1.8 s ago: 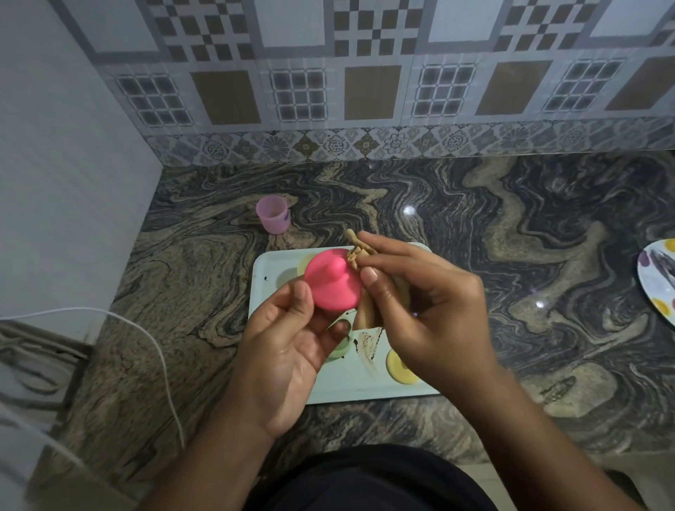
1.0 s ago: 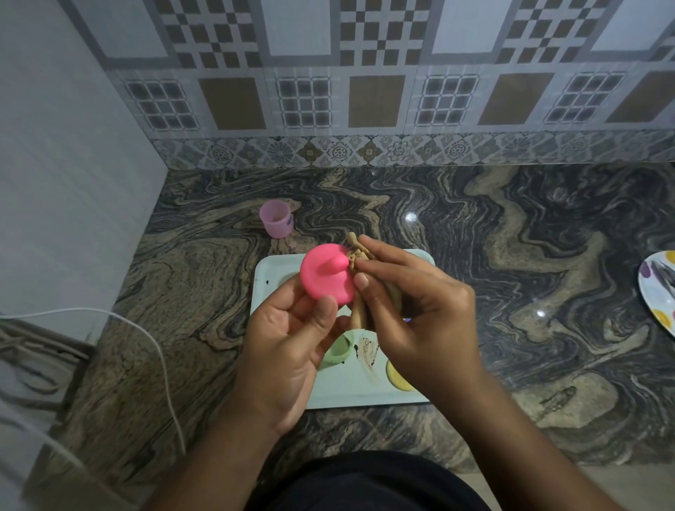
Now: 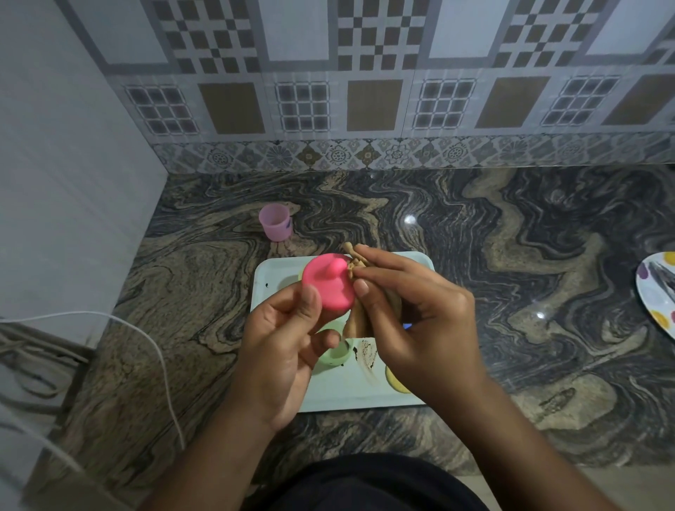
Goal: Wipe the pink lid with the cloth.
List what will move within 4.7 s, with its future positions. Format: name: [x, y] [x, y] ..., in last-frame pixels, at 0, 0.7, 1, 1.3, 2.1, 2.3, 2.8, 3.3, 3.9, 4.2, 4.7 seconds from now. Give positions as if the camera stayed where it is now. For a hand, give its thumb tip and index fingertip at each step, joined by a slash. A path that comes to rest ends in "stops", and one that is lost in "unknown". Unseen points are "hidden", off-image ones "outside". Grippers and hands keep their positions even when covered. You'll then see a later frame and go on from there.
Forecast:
pink lid with knob: [329, 281] [317, 292] [320, 291] [316, 279] [318, 288] [318, 278] [334, 308] [319, 284] [317, 284] [317, 286] [325, 290]
tan cloth: [363, 295] [352, 299] [356, 293] [353, 294] [351, 297] [352, 294] [350, 276] [347, 292] stops
left hand: [320, 288]/[346, 281] [279, 272]/[331, 275] [286, 281]/[331, 289] [327, 295]/[337, 274] [285, 274]/[332, 284] [313, 283]/[336, 273] [302, 273]/[344, 288] [285, 273]/[330, 266] [282, 269]/[328, 263] [289, 275]/[326, 280] [321, 291]/[319, 270]
right hand: [366, 285]/[358, 272] [354, 288]/[345, 274] [359, 283]/[351, 271] [357, 287]/[349, 273] [356, 288]/[347, 277] [357, 286]/[348, 276] [356, 292]/[346, 281] [353, 287]/[345, 275] [351, 286]/[342, 274] [350, 283]/[341, 273] [355, 287]/[345, 273]

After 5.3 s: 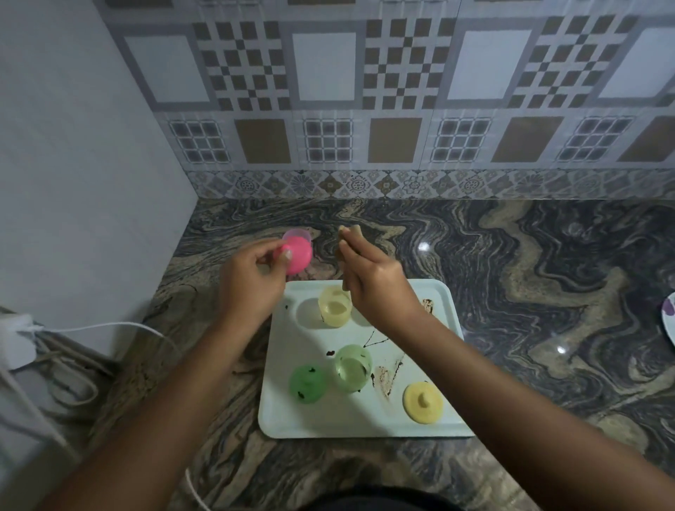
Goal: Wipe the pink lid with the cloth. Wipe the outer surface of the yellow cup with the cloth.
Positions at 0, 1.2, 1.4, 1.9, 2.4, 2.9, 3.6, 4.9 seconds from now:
pink lid with knob: [296, 255] [300, 232] [301, 232] [298, 239] stops
tan cloth: [349, 253] [319, 235] [321, 237] [334, 228] [359, 256] [356, 303] [385, 255] [404, 231]
translucent yellow cup: [335, 306] [335, 306] [335, 306] [335, 306] [335, 306] [336, 306] [349, 256] [364, 222]
left hand: [288, 252]/[284, 240] [294, 234]/[297, 229] [297, 235]/[294, 230] [298, 215]/[287, 203] [311, 250]/[316, 240] [325, 317]/[330, 311] [333, 244]/[342, 235] [345, 202]/[356, 185]
right hand: [352, 264]/[347, 243] [325, 228]/[324, 237] [328, 225]/[323, 235] [340, 218]/[335, 218] [353, 255]/[358, 246] [356, 300]/[360, 287] [381, 235]/[372, 226] [360, 265]/[419, 191]

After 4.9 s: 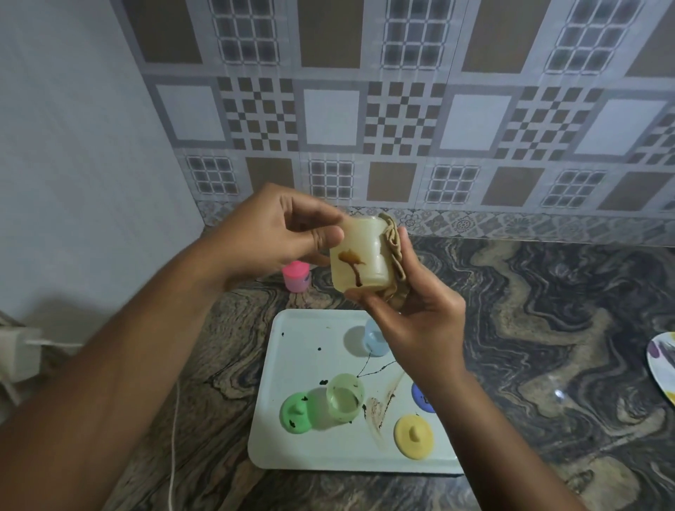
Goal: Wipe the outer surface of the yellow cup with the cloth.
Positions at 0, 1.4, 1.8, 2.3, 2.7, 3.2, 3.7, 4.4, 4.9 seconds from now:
tan cloth: [395, 263] [407, 243] [407, 241] [403, 242] [392, 245] [409, 243] [405, 242] [394, 249] [397, 246]
translucent yellow cup: [360, 254] [375, 239] [374, 236] [372, 239] [367, 241] [376, 237] [374, 241] [370, 251] [372, 249]
left hand: [344, 236]/[354, 222] [356, 211]/[364, 213] [353, 208]/[360, 212] [354, 210]/[361, 209] [368, 203]/[370, 202] [368, 205]/[375, 199] [357, 223]/[364, 206] [383, 223]/[378, 217] [382, 216]/[377, 215]
right hand: [355, 293]/[409, 229] [410, 263]/[416, 237] [413, 260]/[418, 239] [405, 259]/[420, 227] [362, 272]/[405, 232] [362, 268]/[423, 224] [366, 269]/[424, 222] [357, 275]/[409, 230] [360, 273]/[412, 228]

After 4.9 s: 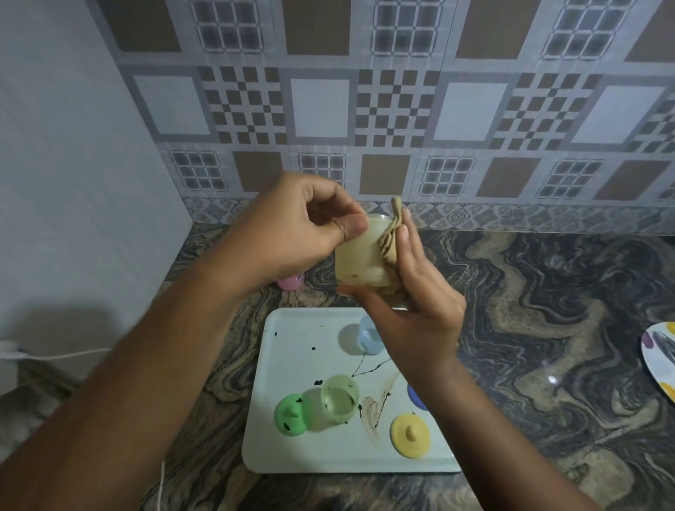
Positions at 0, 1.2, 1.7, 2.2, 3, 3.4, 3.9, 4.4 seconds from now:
tan cloth: [390, 248] [382, 218] [395, 229] [398, 231] [403, 235] [380, 218] [372, 219] [382, 230]
translucent yellow cup: [364, 251] [361, 214] [360, 212] [358, 201] [362, 202] [353, 206] [349, 211] [354, 215]
left hand: [373, 218]/[368, 216] [357, 182]/[358, 185] [341, 186]/[347, 183] [326, 171]/[348, 180] [332, 173]/[343, 178] [333, 177]/[339, 182] [332, 185]/[339, 185] [332, 185]/[342, 186]
right hand: [351, 278]/[405, 228] [373, 246]/[391, 220] [394, 243]/[410, 217] [402, 233]/[421, 195] [408, 225]/[424, 193] [385, 241]/[392, 195] [373, 239]/[383, 195] [391, 236]/[401, 196]

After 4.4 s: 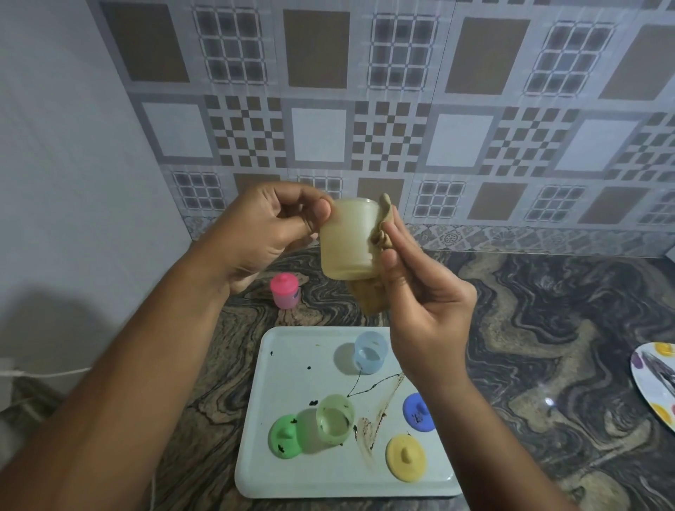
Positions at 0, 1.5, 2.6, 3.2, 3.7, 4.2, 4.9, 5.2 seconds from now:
tan cloth: [378, 253] [384, 263] [398, 273] [386, 269] [389, 265] [395, 263] [385, 265] [385, 265]
translucent yellow cup: [351, 238] [357, 253] [367, 262] [361, 260] [363, 256] [365, 253] [356, 247] [356, 249]
left hand: [331, 211]/[340, 211] [363, 214]/[364, 214] [352, 238]/[354, 235] [349, 234]/[353, 234] [346, 226]/[352, 229] [346, 227]/[355, 231] [337, 214]/[347, 220] [344, 218]/[350, 218]
right hand: [386, 259]/[394, 221] [343, 279]/[392, 234] [354, 294]/[406, 244] [390, 277]/[393, 251] [386, 276]/[397, 244] [396, 264]/[406, 234] [382, 276]/[391, 244] [362, 283]/[391, 243]

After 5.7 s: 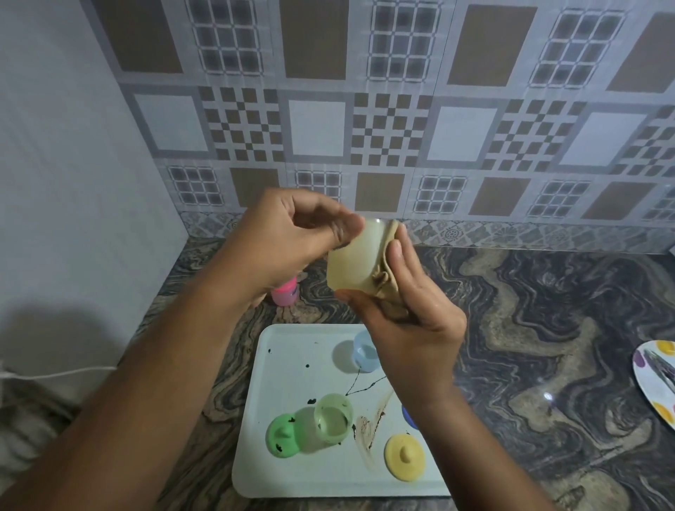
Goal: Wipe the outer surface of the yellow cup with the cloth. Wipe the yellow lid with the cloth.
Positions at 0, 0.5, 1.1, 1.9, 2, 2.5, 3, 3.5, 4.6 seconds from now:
tan cloth: [386, 274] [407, 265] [397, 269] [358, 261] [350, 265] [345, 275] [365, 284] [437, 418] [437, 415]
translucent yellow cup: [358, 256] [371, 248] [363, 249] [318, 263] [318, 267] [320, 284] stops
yellow lid with knob: [404, 456] [404, 456] [404, 456] [404, 456] [404, 456] [404, 456] [404, 456] [404, 456] [411, 368]
left hand: [359, 221]/[360, 217] [348, 222]/[357, 214] [342, 228]/[350, 224] [318, 267]/[318, 266] [319, 274]/[318, 275] [318, 290]/[316, 296] [335, 286]/[326, 262] [403, 440]/[410, 426] [395, 371]/[400, 353]
right hand: [349, 289]/[400, 243] [357, 284]/[416, 234] [355, 285]/[406, 240] [359, 282]/[358, 251] [353, 282]/[351, 256] [343, 287]/[345, 268] [359, 295]/[367, 273] [424, 424]/[431, 397] [448, 385]/[427, 368]

